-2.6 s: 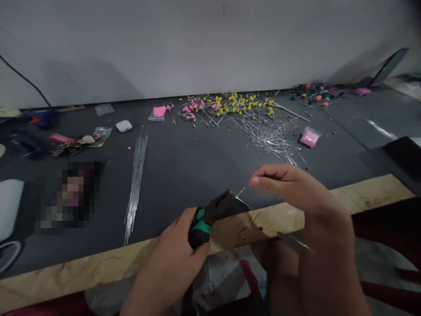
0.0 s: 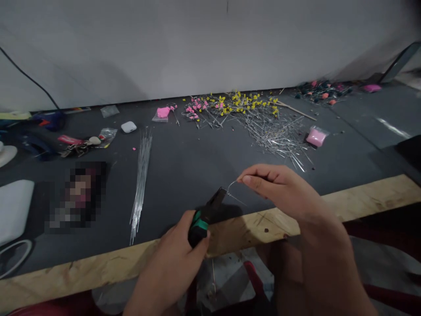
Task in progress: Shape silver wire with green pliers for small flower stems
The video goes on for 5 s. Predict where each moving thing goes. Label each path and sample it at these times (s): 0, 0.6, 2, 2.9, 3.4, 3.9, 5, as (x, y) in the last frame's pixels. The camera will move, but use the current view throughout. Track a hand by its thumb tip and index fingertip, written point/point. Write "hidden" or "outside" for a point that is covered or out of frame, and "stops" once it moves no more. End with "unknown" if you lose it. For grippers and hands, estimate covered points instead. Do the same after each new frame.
green and black pliers: (201, 224) (192, 210) (191, 211) (194, 211) (197, 226) hidden (195, 209)
thin silver wire: (238, 199) (228, 185) (236, 187) (235, 185) (250, 214) (239, 201) (226, 177)
left hand: (204, 228)/(204, 231) (195, 216)/(194, 216) (200, 216)/(201, 209) (201, 218)/(204, 217) (205, 234)/(207, 233) unknown
right hand: (243, 178)/(238, 185) (222, 194)/(215, 199) (212, 193)/(202, 197) (209, 183)/(204, 190) (219, 193)/(222, 194) (237, 183)/(238, 188) (204, 188)/(202, 183)

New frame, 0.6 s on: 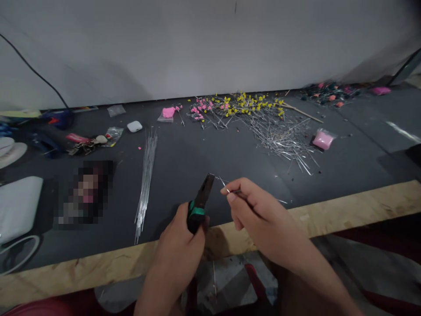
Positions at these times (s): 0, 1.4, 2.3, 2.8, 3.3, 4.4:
green and black pliers: (197, 211) (196, 211) (199, 212) (202, 227) hidden (200, 210)
thin silver wire: (234, 186) (242, 189) (241, 187) (257, 216) (246, 202) (232, 178)
left hand: (200, 216)/(199, 217) (206, 217)/(206, 210) (207, 219)/(209, 218) (210, 235)/(212, 234) unknown
right hand: (229, 196)/(221, 200) (218, 193)/(208, 198) (216, 183)/(210, 190) (226, 194)/(229, 196) (243, 185)/(245, 190) (210, 189)/(209, 184)

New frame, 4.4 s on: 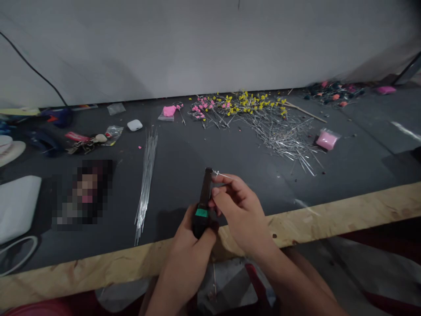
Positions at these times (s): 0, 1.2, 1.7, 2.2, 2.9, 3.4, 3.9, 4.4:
green and black pliers: (202, 212) (208, 222) (201, 219) (218, 220) (207, 205) (211, 218) (213, 230) (208, 226)
thin silver wire: (236, 179) (246, 198) (240, 197) (207, 163) (153, 170) (153, 194) (145, 199) (141, 190)
left hand: (212, 219)/(213, 206) (214, 230)/(213, 219) (211, 225)/(212, 219) (231, 221)/(235, 219) (212, 205)/(212, 201) (183, 183)/(177, 169) (180, 187)/(178, 179) (178, 180)/(175, 176)
right hand: (213, 190)/(211, 185) (245, 189)/(242, 190) (247, 194)/(231, 194) (222, 191)/(210, 180) (215, 223)/(200, 220) (214, 256)/(212, 242) (229, 269)/(204, 256) (221, 258)/(196, 253)

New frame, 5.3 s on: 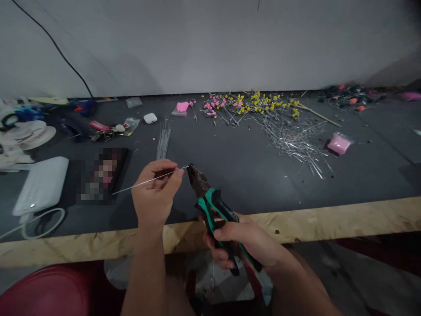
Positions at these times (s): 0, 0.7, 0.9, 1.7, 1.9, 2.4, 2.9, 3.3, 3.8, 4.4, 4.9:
green and black pliers: (212, 207) (221, 204) (221, 205) (220, 207) (221, 207) (219, 204) (223, 207) (223, 211) (222, 211) (224, 210) (222, 213)
thin silver wire: (158, 177) (172, 179) (173, 180) (171, 183) (171, 183) (163, 182) (178, 171) (174, 163) (169, 161) (173, 173) (170, 182)
left hand: (181, 170)/(175, 167) (186, 175)/(184, 174) (188, 178)/(186, 177) (187, 178)/(185, 177) (188, 178)/(186, 178) (188, 176)/(186, 171) (184, 174)/(184, 171) (183, 176)/(185, 179) (194, 185)/(190, 175) (196, 184)/(197, 173) (196, 187)/(192, 180)
right hand: (214, 235)/(212, 226) (227, 228)/(218, 221) (228, 231)/(217, 219) (228, 235)/(218, 226) (227, 234)/(217, 226) (224, 231)/(214, 219) (242, 224)/(233, 222) (245, 229)/(242, 226) (244, 232)/(240, 228) (244, 229)/(238, 224) (241, 235)/(234, 229)

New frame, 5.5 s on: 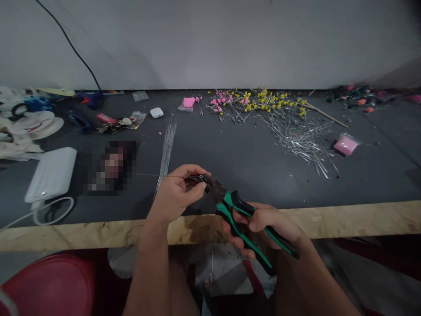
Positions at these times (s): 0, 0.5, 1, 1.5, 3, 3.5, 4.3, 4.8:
green and black pliers: (234, 209) (236, 209) (235, 211) (235, 212) (238, 197) (241, 199) (238, 207) (232, 209)
thin silver wire: (171, 176) (173, 170) (173, 177) (174, 184) (184, 155) (185, 156) (175, 175) (169, 170)
left hand: (206, 183)/(205, 174) (209, 177)/(204, 171) (203, 173)/(201, 170) (203, 176)/(210, 181) (207, 176)/(207, 174) (208, 178)/(211, 175) (209, 176)/(206, 168) (201, 167)/(197, 163)
right hand: (251, 229)/(246, 221) (257, 229)/(251, 221) (258, 235)/(245, 228) (260, 238)/(241, 233) (254, 216)/(249, 210) (261, 219)/(254, 213) (259, 229)/(251, 219) (253, 234)/(247, 225)

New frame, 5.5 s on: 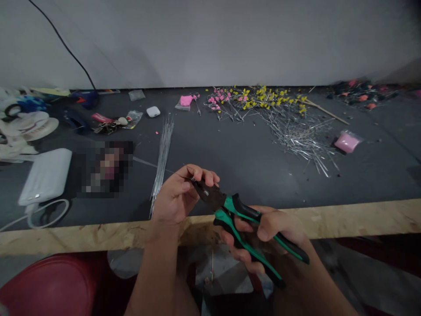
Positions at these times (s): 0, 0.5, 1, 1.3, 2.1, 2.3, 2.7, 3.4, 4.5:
green and black pliers: (234, 215) (236, 215) (232, 215) (232, 211) (235, 214) (235, 213) (231, 198) (229, 203) (228, 210)
thin silver wire: (161, 168) (159, 161) (158, 158) (162, 153) (161, 153) (164, 151) (187, 171) (176, 178) (170, 162)
left hand: (196, 184)/(198, 183) (193, 176)/(196, 178) (189, 174)/(188, 181) (191, 169)/(191, 171) (194, 169)/(189, 170) (195, 169)/(191, 170) (202, 171)/(203, 165) (197, 174)/(201, 165) (203, 169)/(200, 166)
right hand: (262, 239)/(251, 230) (265, 239)/(252, 229) (261, 242)/(251, 232) (258, 237)/(249, 228) (262, 236)/(252, 229) (258, 231)/(251, 227) (251, 217)/(245, 214) (249, 221)/(244, 218) (244, 232)/(238, 222)

